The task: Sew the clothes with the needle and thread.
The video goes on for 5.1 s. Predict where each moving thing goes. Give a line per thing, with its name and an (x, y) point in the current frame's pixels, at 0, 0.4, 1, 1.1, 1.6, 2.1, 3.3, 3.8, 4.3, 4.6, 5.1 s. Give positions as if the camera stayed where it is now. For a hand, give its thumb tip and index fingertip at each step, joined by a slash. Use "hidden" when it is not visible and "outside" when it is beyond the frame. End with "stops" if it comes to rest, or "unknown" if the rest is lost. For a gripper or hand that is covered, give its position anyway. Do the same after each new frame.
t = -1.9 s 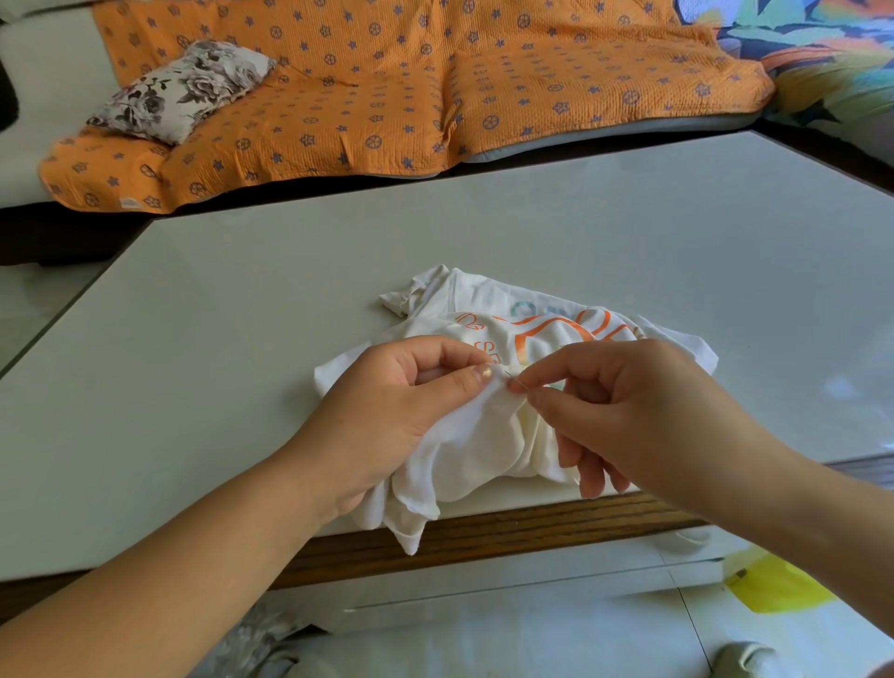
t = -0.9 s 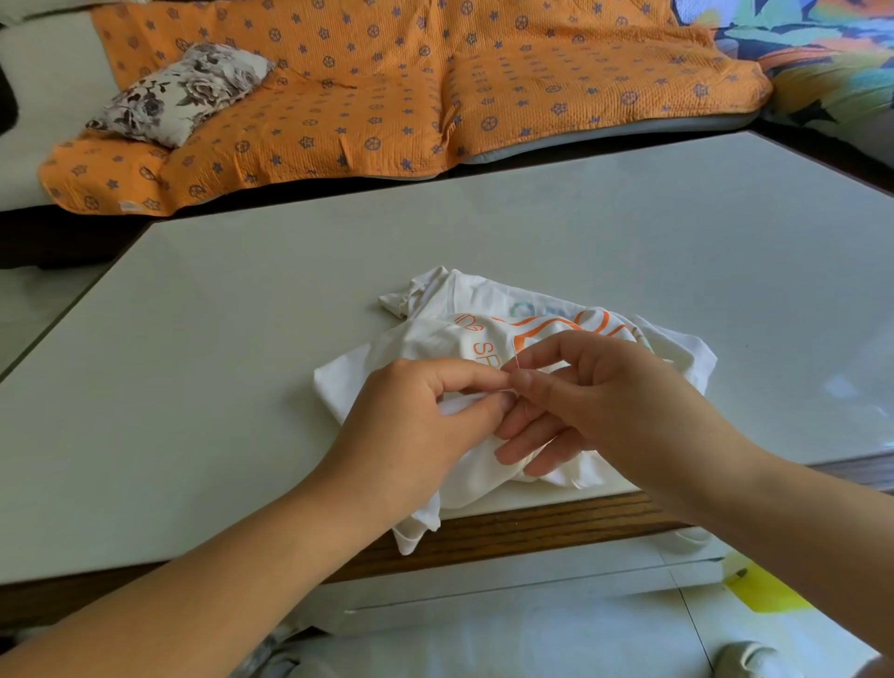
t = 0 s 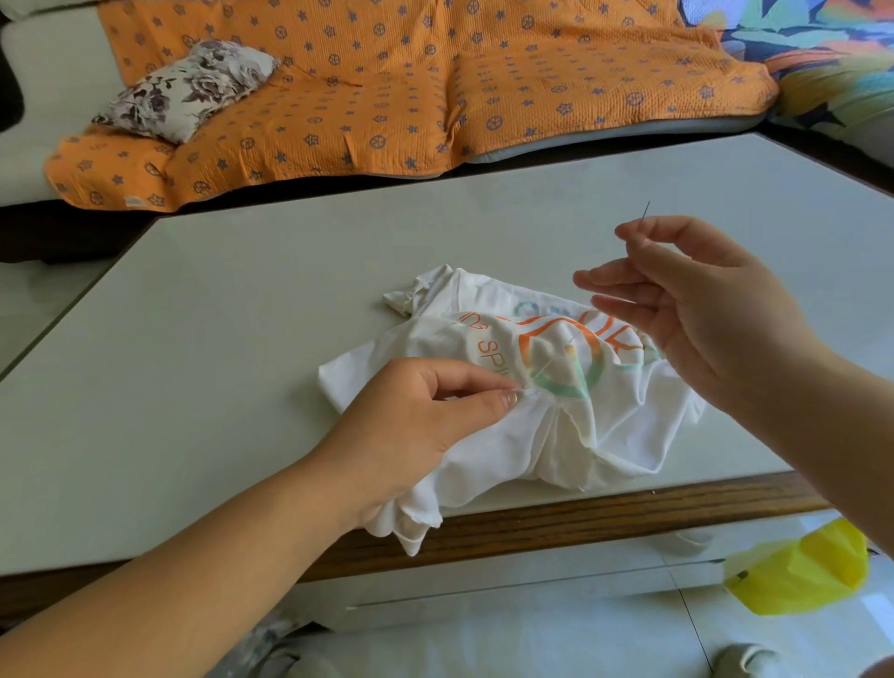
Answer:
sewing needle with thread: (644, 215) (575, 290) (520, 394) (522, 395) (521, 394) (522, 394) (523, 394) (521, 390) (513, 380) (505, 380) (591, 284)
right hand: (630, 241)/(620, 235) (579, 304)/(566, 309) (565, 406)/(527, 412) (563, 406)/(527, 416) (549, 402)/(524, 411) (549, 403)/(524, 411) (552, 397)/(530, 407) (535, 401)/(521, 409) (529, 393)/(515, 384) (524, 392)/(508, 388) (579, 306)/(573, 308)

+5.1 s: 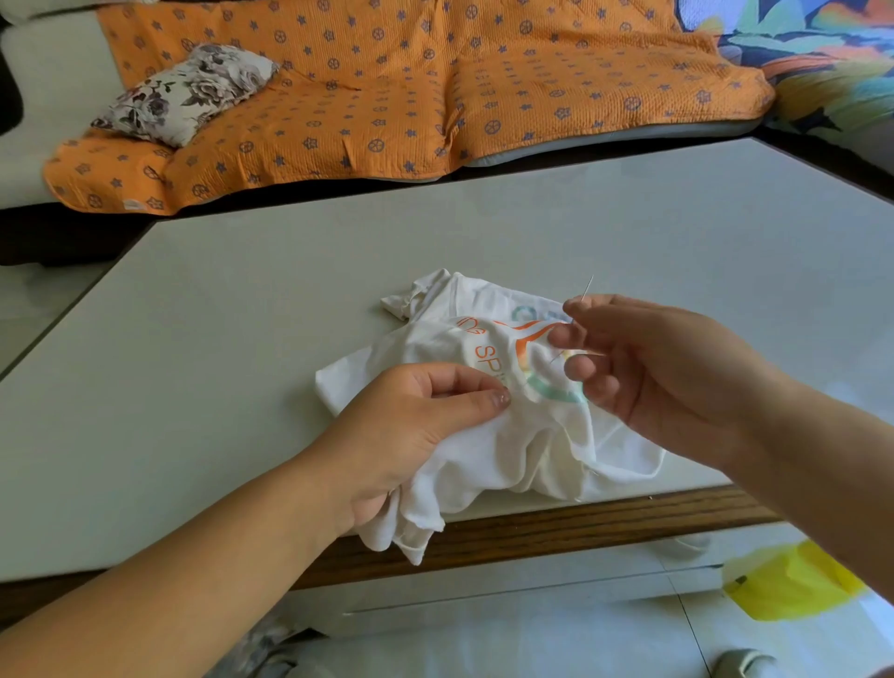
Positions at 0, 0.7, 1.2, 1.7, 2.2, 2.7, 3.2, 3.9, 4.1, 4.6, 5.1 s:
white printed T-shirt: (517, 407) (515, 405) (513, 407) (511, 406) (506, 410) (508, 424) (499, 432) (534, 431) (518, 432) (516, 408) (522, 400)
sewing needle with thread: (587, 289) (660, 241) (530, 374) (526, 368) (511, 388) (512, 399) (521, 375) (548, 308) (559, 302) (637, 281) (596, 279)
left hand: (511, 403)/(515, 403) (494, 389)/(499, 390) (500, 409)/(505, 400) (498, 392)/(502, 393) (496, 388)/(502, 386) (512, 406)/(514, 406) (511, 388)/(528, 378) (524, 398)/(535, 393) (520, 392)/(530, 392) (498, 386)/(512, 385) (512, 389)/(530, 386)
right hand: (575, 311)/(570, 314) (644, 256)/(642, 262) (537, 376)/(539, 388) (543, 364)/(545, 376) (544, 399)/(522, 406) (531, 402)/(522, 416) (528, 381)/(527, 371) (549, 325)/(526, 340) (574, 296)/(548, 298) (637, 300)/(617, 281) (597, 291)/(574, 279)

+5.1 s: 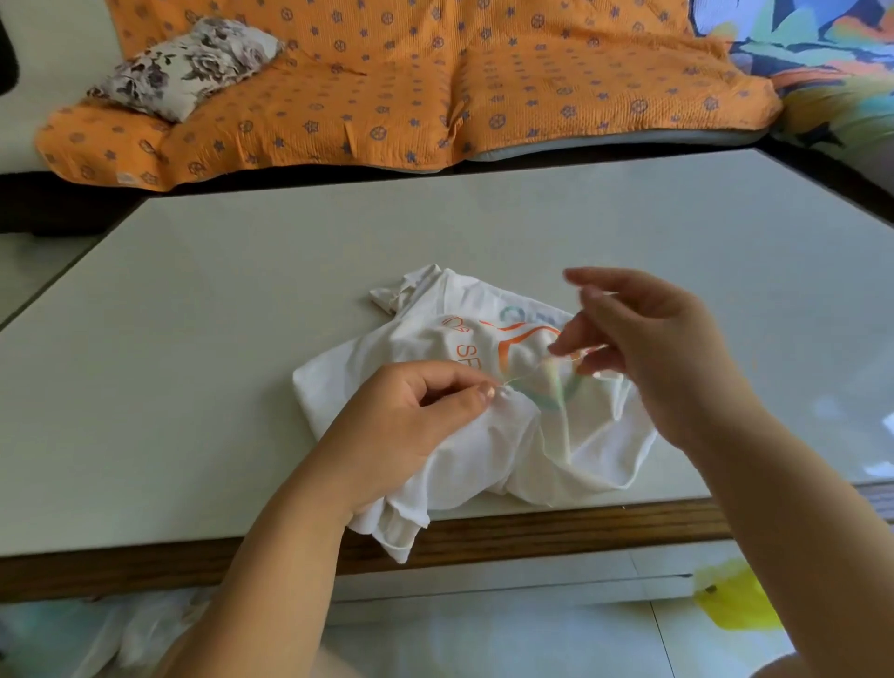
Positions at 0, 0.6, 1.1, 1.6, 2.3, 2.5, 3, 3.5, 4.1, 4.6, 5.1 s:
white printed T-shirt: (500, 403) (487, 409) (489, 405) (484, 410) (492, 418) (497, 411) (492, 402) (497, 403) (493, 400) (492, 400) (482, 399)
sewing needle with thread: (583, 285) (509, 383) (493, 404) (491, 403) (492, 392) (494, 385) (489, 370) (488, 358) (615, 279) (533, 317) (495, 368)
left hand: (491, 392)/(510, 389) (480, 399)/(496, 398) (473, 395)/(484, 394) (478, 397)/(486, 397) (502, 407)/(497, 404) (514, 409)/(496, 398) (478, 384)/(485, 379) (493, 385)/(498, 381) (473, 376)/(480, 368) (478, 381)/(487, 373) (476, 382)/(483, 380)
right hand: (583, 298)/(561, 284) (520, 387)/(507, 391) (524, 413)/(500, 418) (516, 416)/(491, 415) (520, 407)/(499, 407) (510, 393)/(499, 400) (502, 385)/(488, 379) (496, 351)/(487, 365) (611, 294)/(602, 281) (535, 332)/(521, 345) (499, 365)/(497, 381)

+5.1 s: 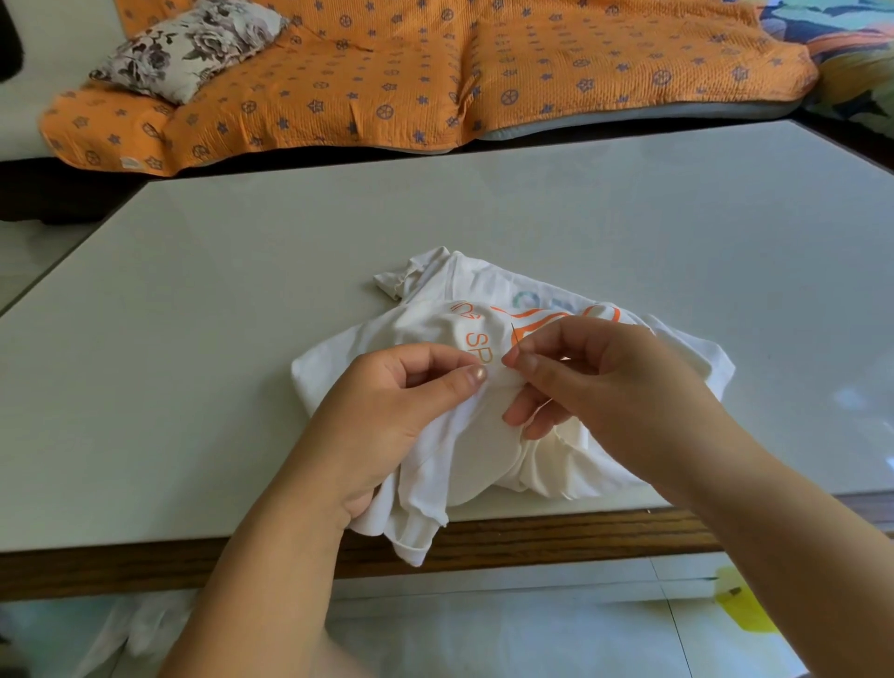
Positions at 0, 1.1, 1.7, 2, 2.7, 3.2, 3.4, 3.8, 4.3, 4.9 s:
white printed T-shirt: (493, 394) (492, 395) (494, 397) (474, 442) (515, 401) (517, 396) (516, 396) (513, 395) (502, 395) (500, 398)
sewing needle with thread: (507, 359) (489, 370) (502, 362) (493, 349) (570, 278) (636, 231) (659, 222) (570, 290) (499, 369) (504, 390)
left hand: (487, 376)/(494, 373) (481, 369)/(489, 358) (496, 370)/(500, 353) (496, 388)/(506, 375) (515, 388)/(520, 379) (514, 388)/(522, 387) (509, 390)/(520, 389) (503, 391)/(515, 388) (486, 390)/(493, 386) (482, 389)/(491, 387)
right hand: (511, 356)/(509, 374) (531, 396)/(498, 394) (513, 364)/(511, 381) (498, 369)/(487, 360) (557, 290)/(555, 305) (619, 259)/(612, 256) (649, 245)/(641, 241) (573, 300)/(563, 304) (535, 378)/(512, 380) (540, 401)/(516, 406)

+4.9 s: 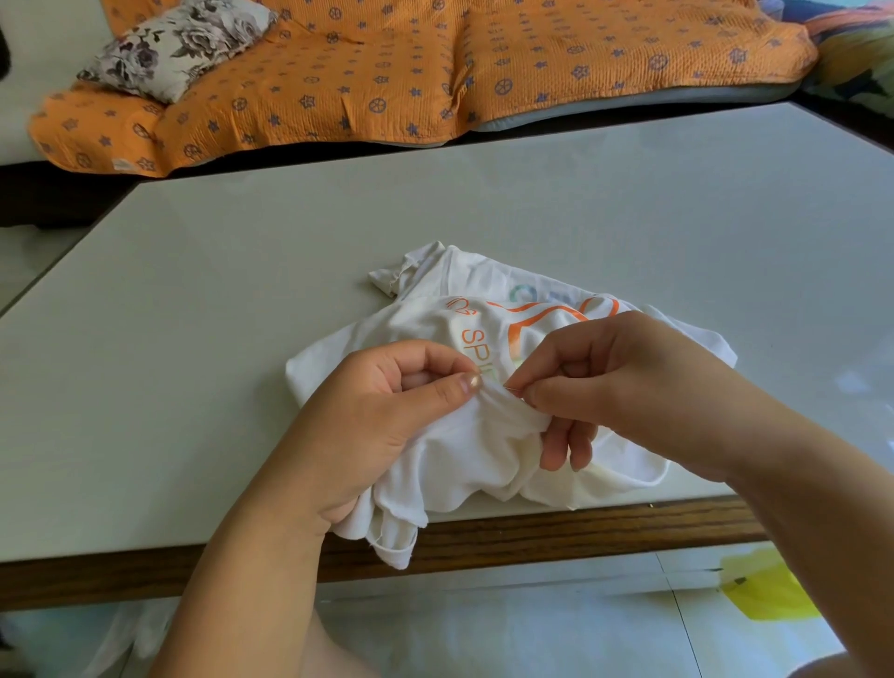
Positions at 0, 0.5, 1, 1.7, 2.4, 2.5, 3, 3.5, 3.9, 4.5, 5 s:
white printed T-shirt: (497, 396) (495, 403) (496, 396) (502, 394) (500, 392) (487, 404) (496, 389) (478, 399) (484, 403) (471, 447) (510, 400)
sewing needle with thread: (501, 387) (496, 386) (493, 369) (589, 274) (525, 325) (493, 380) (516, 341) (482, 374) (491, 376) (495, 359) (570, 296)
left hand: (478, 387)/(487, 384) (484, 393)/(493, 388) (489, 381)/(490, 377) (497, 389)/(499, 383) (488, 378)/(492, 373) (490, 380)/(493, 373) (474, 377)/(478, 369) (471, 375)/(479, 364) (484, 383)/(489, 376) (494, 391)/(512, 378) (509, 390)/(515, 382)
right hand: (538, 398)/(513, 404) (516, 396)/(500, 403) (509, 378)/(490, 365) (575, 292)/(571, 292) (529, 333)/(530, 353) (497, 377)/(499, 400) (522, 346)/(521, 359) (511, 387)/(489, 400) (500, 379)/(497, 401) (499, 367)/(496, 369) (569, 297)/(552, 311)

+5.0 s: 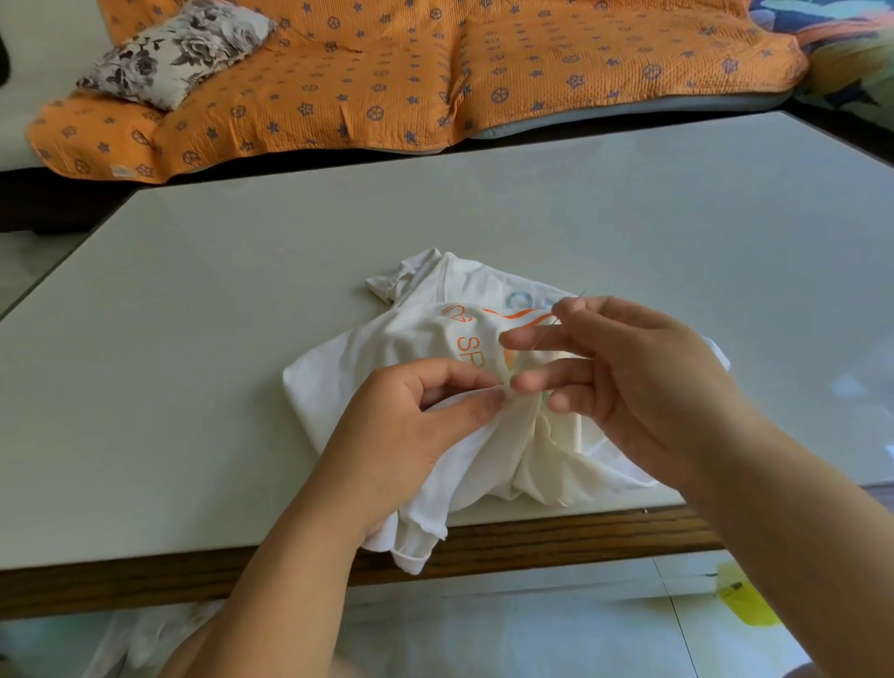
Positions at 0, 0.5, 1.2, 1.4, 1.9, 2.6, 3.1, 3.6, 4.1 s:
white printed T-shirt: (506, 407) (506, 402) (493, 401) (492, 404) (491, 404) (491, 410) (493, 415) (490, 419) (499, 399)
sewing needle with thread: (564, 303) (644, 237) (492, 379) (491, 386) (496, 396) (490, 378) (487, 380) (479, 380) (607, 278)
left hand: (505, 397)/(510, 389) (497, 398)/(505, 391) (479, 386)/(491, 377) (481, 386)/(490, 380) (477, 385)/(485, 379) (485, 395)/(490, 386) (491, 396)/(493, 392) (497, 394)/(501, 390) (481, 392)/(485, 385)
right hand: (563, 305)/(547, 318) (631, 264)/(626, 259) (524, 389)/(501, 392) (526, 397)/(499, 401) (519, 407)/(502, 414) (503, 389)/(492, 396) (506, 390)/(485, 386) (491, 384)/(482, 390) (600, 282)/(585, 277)

